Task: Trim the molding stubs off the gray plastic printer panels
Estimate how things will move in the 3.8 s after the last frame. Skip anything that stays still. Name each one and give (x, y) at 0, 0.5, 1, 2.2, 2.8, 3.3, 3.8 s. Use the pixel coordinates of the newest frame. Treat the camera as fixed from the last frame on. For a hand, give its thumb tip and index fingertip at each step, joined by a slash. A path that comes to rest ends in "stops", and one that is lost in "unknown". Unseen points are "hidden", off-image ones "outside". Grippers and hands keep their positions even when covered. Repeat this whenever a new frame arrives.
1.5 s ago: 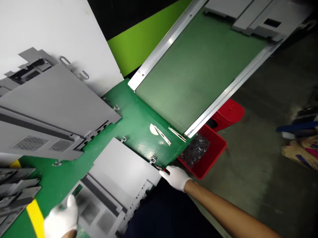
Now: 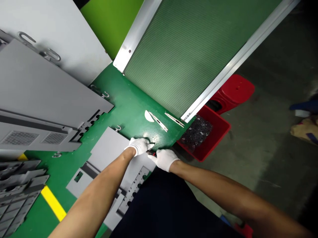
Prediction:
gray plastic printer panel: (112, 177) (113, 177) (118, 177) (112, 169) (115, 172) (111, 170) hidden
red and black side cutters: (152, 153) (152, 153) (156, 149) (122, 134) stops
left hand: (155, 146)/(147, 150) (153, 149)/(151, 151) (109, 123)/(110, 121) (115, 118)/(116, 124) (128, 126)/(119, 129) (122, 124)/(120, 130) unknown
right hand: (150, 156)/(159, 156) (149, 155)/(158, 157) (153, 150)/(160, 154) (118, 134)/(128, 140) stops

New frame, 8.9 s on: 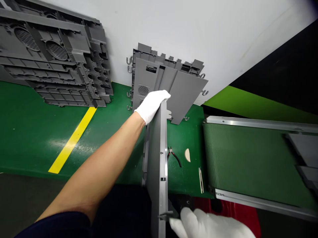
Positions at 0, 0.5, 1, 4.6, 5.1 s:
gray plastic printer panel: (158, 165) (159, 163) (158, 159) (161, 175) (162, 172)
silver utility knife: hidden (182, 181) (170, 105) hidden hidden
left hand: (171, 96)/(166, 101) (174, 96)/(168, 102) (170, 84)/(167, 100) (163, 98)/(156, 102) (165, 99)/(159, 101)

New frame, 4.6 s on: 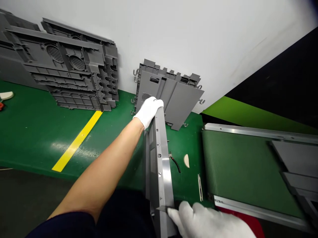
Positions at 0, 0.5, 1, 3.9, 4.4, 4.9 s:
gray plastic printer panel: (160, 171) (161, 168) (160, 168) (160, 168) (159, 166) (158, 161)
left hand: (163, 104)/(158, 106) (165, 104)/(160, 106) (166, 103)/(160, 105) (167, 103)/(163, 106) (167, 102)/(163, 106) (163, 90)/(165, 100)

